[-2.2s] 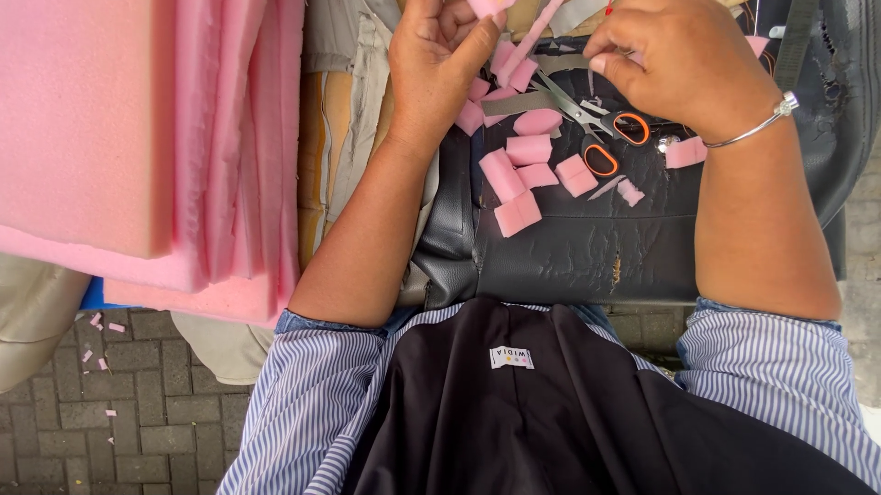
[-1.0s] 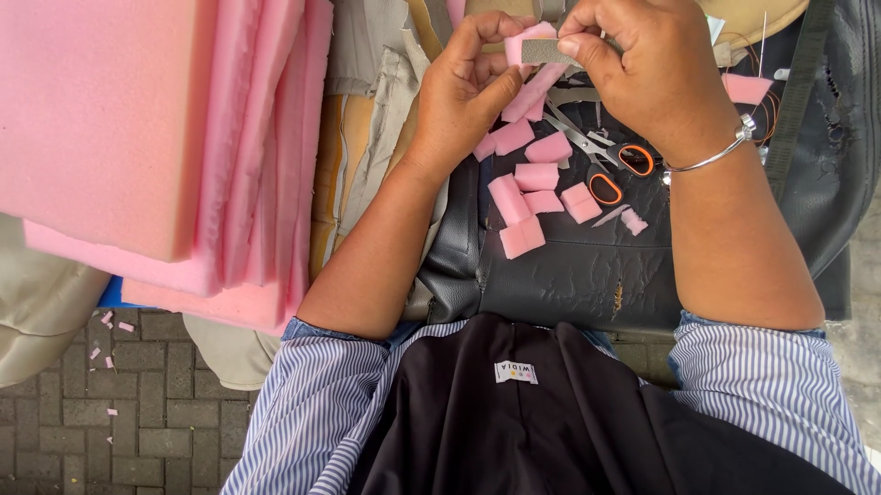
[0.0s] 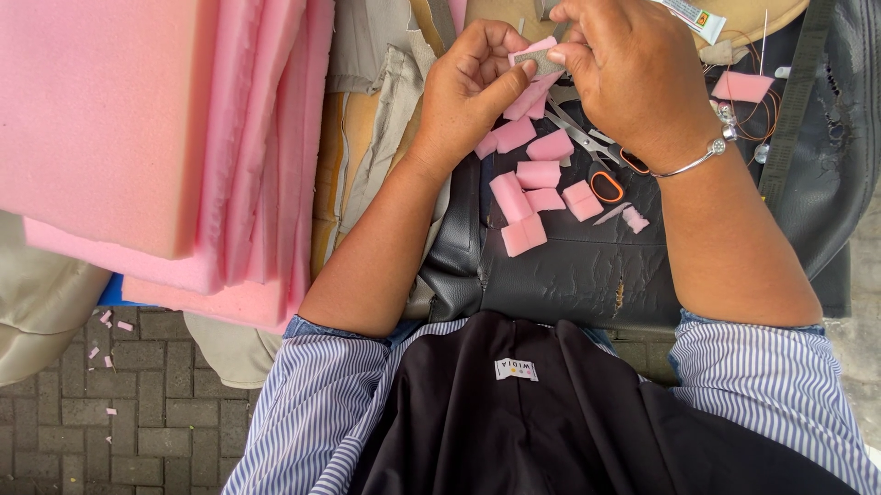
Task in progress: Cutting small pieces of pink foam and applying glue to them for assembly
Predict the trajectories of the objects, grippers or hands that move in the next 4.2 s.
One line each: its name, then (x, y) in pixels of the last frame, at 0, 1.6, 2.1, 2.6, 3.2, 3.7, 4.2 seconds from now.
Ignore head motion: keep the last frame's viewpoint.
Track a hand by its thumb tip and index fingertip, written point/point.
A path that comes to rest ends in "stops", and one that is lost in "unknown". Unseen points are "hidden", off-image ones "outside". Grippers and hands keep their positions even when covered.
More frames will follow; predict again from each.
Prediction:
small pink foam piece: (534, 56) (518, 28) (516, 22) (513, 33) (532, 59) (522, 39) (498, 11)
grey fabric strip: (542, 62) (542, 85) (542, 74) (537, 74) (561, 93) (560, 47) (561, 38)
white glue tube with red nozzle: (687, 14) hidden hidden outside (622, 11) outside (633, 19)
left hand: (531, 65)/(519, 58) (503, 40)/(510, 4) (504, 40)/(507, 12) (499, 37)/(501, 24) (529, 74)/(541, 12) (518, 58)/outside (486, 20)/(489, 4)

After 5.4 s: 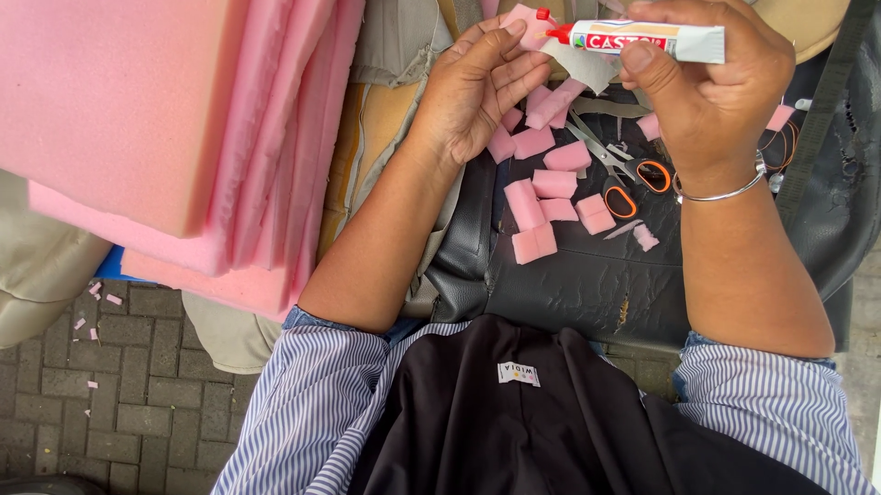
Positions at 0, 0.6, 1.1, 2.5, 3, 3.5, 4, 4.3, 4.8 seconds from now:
small pink foam piece: (527, 26) (530, 28) (527, 30) (559, 53) (554, 45) (559, 50) (562, 53) (562, 51) (548, 40)
grey fabric strip: (584, 66) (586, 64) (584, 63) (574, 87) (572, 89) (575, 92) (573, 80) (571, 80) (565, 83)
white glue tube with red nozzle: (639, 40) (643, 42) (640, 42) (640, 48) (645, 59) (660, 45) (645, 46) (654, 40) (665, 35)
left hand: (517, 25)/(518, 20) (519, 29)/(520, 22) (518, 33)/(515, 25) (546, 51)/(550, 32) (538, 45)/(546, 24) (553, 61)/(541, 8) (552, 76)/(555, 9) (550, 75)/outside (537, 56)/outside
right hand: (627, 34)/(638, 15) (629, 38)/(648, 18) (631, 37)/(646, 20) (624, 37)/(634, 29) (625, 44)/(639, 39) (651, 29)/(663, 24) (629, 36)/(642, 28) (641, 25)/(650, 23) (656, 20)/(666, 24)

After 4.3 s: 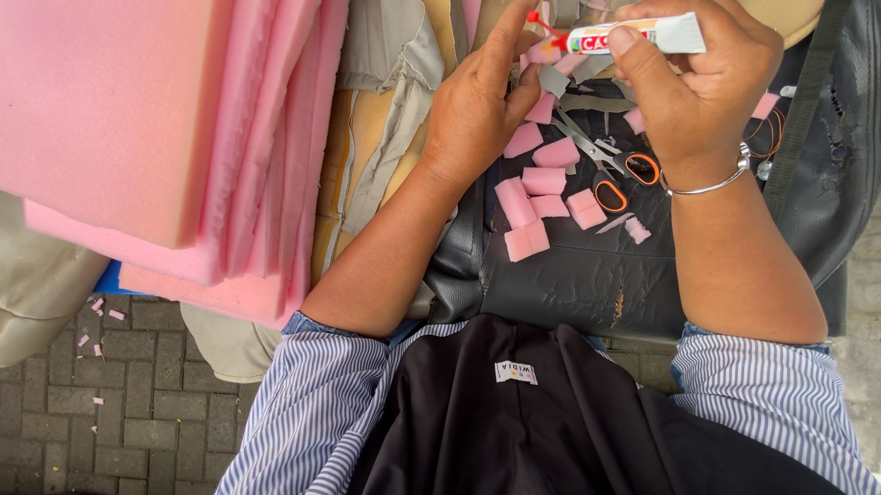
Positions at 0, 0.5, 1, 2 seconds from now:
small pink foam piece: (542, 51) (528, 41) (514, 35) (512, 24)
white glue tube with red nozzle: (629, 37) (640, 32) (609, 56) outside
left hand: (533, 75)/(524, 0) (518, 58)/outside (501, 34)/(481, 14) (493, 26)/outside
right hand: (616, 23)/(625, 20) (630, 17)/(640, 21) (593, 43)/(599, 40) outside

